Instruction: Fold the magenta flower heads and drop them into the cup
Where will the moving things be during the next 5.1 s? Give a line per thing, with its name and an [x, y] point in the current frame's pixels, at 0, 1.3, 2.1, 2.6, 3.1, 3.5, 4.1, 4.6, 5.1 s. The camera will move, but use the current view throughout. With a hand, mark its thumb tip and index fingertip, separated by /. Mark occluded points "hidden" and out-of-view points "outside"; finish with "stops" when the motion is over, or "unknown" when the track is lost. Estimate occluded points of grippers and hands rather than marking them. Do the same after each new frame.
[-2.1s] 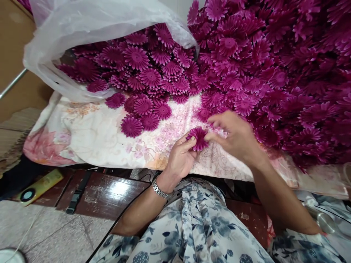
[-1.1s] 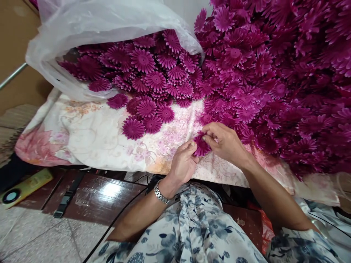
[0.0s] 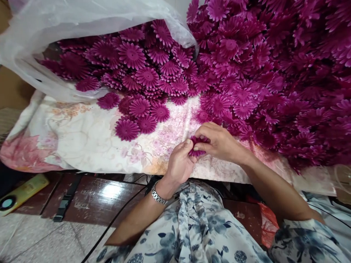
stack of magenta flower heads: [197, 146] [200, 143] [194, 144] [202, 154] [204, 158] [205, 159] [203, 156] [205, 157] [203, 160]
magenta flower head: hidden hidden [214, 140] [214, 145] [212, 146] [216, 137] [213, 144] [212, 143] [240, 97]
left hand: [196, 138]/[199, 142] [200, 143]/[200, 139] [190, 138]/[193, 131] [207, 138]/[206, 144] [214, 152]/[211, 150] [216, 149]/[210, 149] [212, 147]/[208, 147] [214, 148]/[208, 150] [213, 151]/[209, 155]
right hand: [195, 144]/[197, 141] [209, 132]/[209, 133] [216, 138]/[212, 130] [216, 138]/[211, 133] [216, 138]/[211, 134] [223, 128]/[215, 125] [207, 146]/[210, 146] [214, 134]/[223, 146] [246, 93]/[241, 97]

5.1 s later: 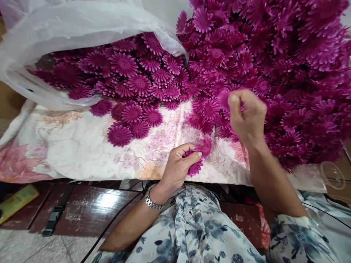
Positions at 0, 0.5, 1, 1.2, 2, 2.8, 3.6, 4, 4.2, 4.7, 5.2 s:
stack of magenta flower heads: [194, 163] [192, 158] [189, 147] [192, 147] [195, 148] [197, 149] [197, 151] [197, 150] [199, 153] [198, 151] [195, 148]
left hand: [203, 154]/[199, 158] [200, 146]/[196, 146] [192, 144]/[191, 134] [194, 147]/[195, 135] [195, 147]/[195, 135] [200, 148]/[201, 138] [197, 149]/[197, 138] [199, 148]/[200, 138] [199, 150]/[199, 139] [200, 150]/[201, 138] [196, 146]/[194, 133]
right hand: [230, 97]/[227, 101] [207, 130]/[202, 130] [195, 147]/[197, 144] [194, 149]/[197, 148] [201, 147]/[203, 143] [198, 150]/[201, 151] [222, 138]/[221, 140] [200, 152]/[202, 152] [209, 143]/[211, 146] [198, 151]/[201, 152] [236, 125]/[242, 115]

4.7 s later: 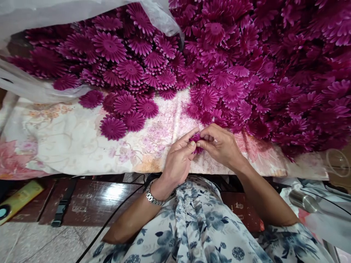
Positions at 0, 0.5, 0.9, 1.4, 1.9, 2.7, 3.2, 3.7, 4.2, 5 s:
stack of magenta flower heads: [197, 142] [193, 139] [197, 144] [191, 143] [195, 144] [194, 143] [194, 144] [192, 143] [189, 144] [192, 144]
left hand: [199, 141]/[200, 129] [194, 137]/[191, 123] [199, 141]/[199, 128] [192, 141]/[193, 128] [198, 141]/[199, 131] [195, 141]/[196, 130] [194, 142]/[195, 130] [190, 136]/[193, 128] [188, 137]/[190, 132] [200, 147]/[198, 146]
right hand: [197, 142]/[199, 143] [238, 113]/[245, 102] [201, 139]/[201, 143] [215, 132]/[214, 138] [198, 141]/[201, 141] [202, 139]/[200, 137] [203, 140]/[196, 140] [209, 132]/[204, 136] [259, 100]/[258, 88] [197, 144]/[195, 134]

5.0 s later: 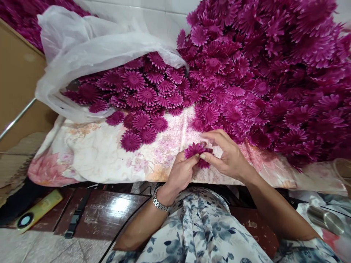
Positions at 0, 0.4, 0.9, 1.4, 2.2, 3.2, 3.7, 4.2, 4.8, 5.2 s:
stack of magenta flower heads: [197, 154] [201, 157] [206, 165] [201, 162] [209, 166] [210, 162] [209, 163] [204, 160] [201, 159] [204, 161]
magenta flower head: hidden hidden hidden [222, 139] [216, 146] [225, 143] [218, 145] [213, 146] [207, 141] [211, 142]
left hand: [205, 156]/[202, 156] [205, 151]/[205, 151] [207, 152]/[203, 161] [205, 144]/[201, 146] [220, 153]/[212, 155] [220, 147]/[217, 142] [214, 148]/[211, 152] [210, 144]/[203, 150] [204, 141]/[197, 146] [207, 146]/[206, 147]
right hand: [201, 153]/[200, 144] [207, 147]/[209, 147] [209, 151]/[210, 153] [226, 135]/[233, 150] [217, 144]/[218, 147] [230, 137]/[231, 151] [220, 146]/[223, 151] [225, 144]/[233, 154] [219, 150]/[222, 155] [221, 144]/[219, 132]

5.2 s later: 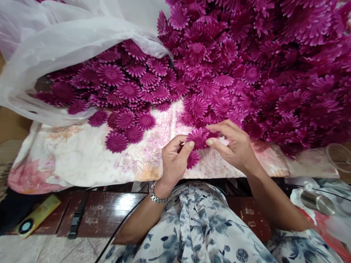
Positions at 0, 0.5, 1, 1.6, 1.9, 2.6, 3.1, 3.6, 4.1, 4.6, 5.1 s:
stack of magenta flower heads: [191, 158] [194, 162] [195, 167] [195, 167] [196, 169] [200, 162] [199, 166] [198, 168] [189, 152] [186, 154] [202, 150]
magenta flower head: [198, 138] [202, 141] [205, 142] [206, 143] [207, 142] [207, 137] stops
left hand: [194, 142]/[193, 143] [198, 147]/[198, 147] [204, 150]/[201, 153] [203, 150]/[201, 150] [204, 153]/[203, 150] [207, 158]/[208, 162] [203, 156]/[203, 158] [192, 153]/[192, 157] [191, 136]/[190, 127] [183, 133]/[186, 131] [207, 153]/[199, 148]
right hand: [208, 139]/[207, 127] [204, 142]/[206, 146] [206, 142]/[213, 150] [205, 148]/[207, 150] [206, 150]/[213, 158] [209, 157]/[219, 162] [207, 160]/[209, 162] [213, 160]/[220, 167] [226, 135]/[224, 128] [207, 147]/[203, 139] [206, 152]/[204, 147]

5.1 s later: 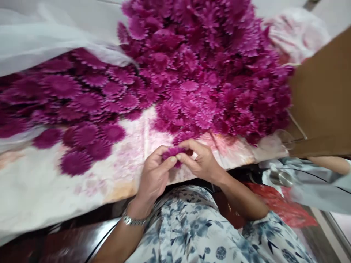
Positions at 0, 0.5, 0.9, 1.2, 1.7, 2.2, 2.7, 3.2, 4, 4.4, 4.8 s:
stack of magenta flower heads: [175, 154] [171, 151] [170, 151] [171, 151] [173, 148] [158, 145] [153, 150] [152, 154] [158, 152] [163, 153] [170, 157]
left hand: [179, 156]/[173, 152] [175, 147]/[169, 148] [175, 152]/[166, 149] [175, 152]/[167, 149] [175, 145]/[168, 147] [154, 144]/[152, 147] [151, 149]/[148, 152] [135, 146]/[150, 148] [144, 152]/[154, 141] [157, 156]/[161, 148] [163, 160]/[166, 152]
right hand: [179, 155]/[178, 150] [268, 144]/[281, 135] [268, 142]/[275, 140] [267, 143]/[271, 142] [266, 146]/[264, 142] [174, 178]/[169, 171] [149, 154]/[145, 141] [154, 159]/[155, 161] [161, 152]/[162, 155] [159, 158]/[161, 157] [167, 151]/[182, 163]

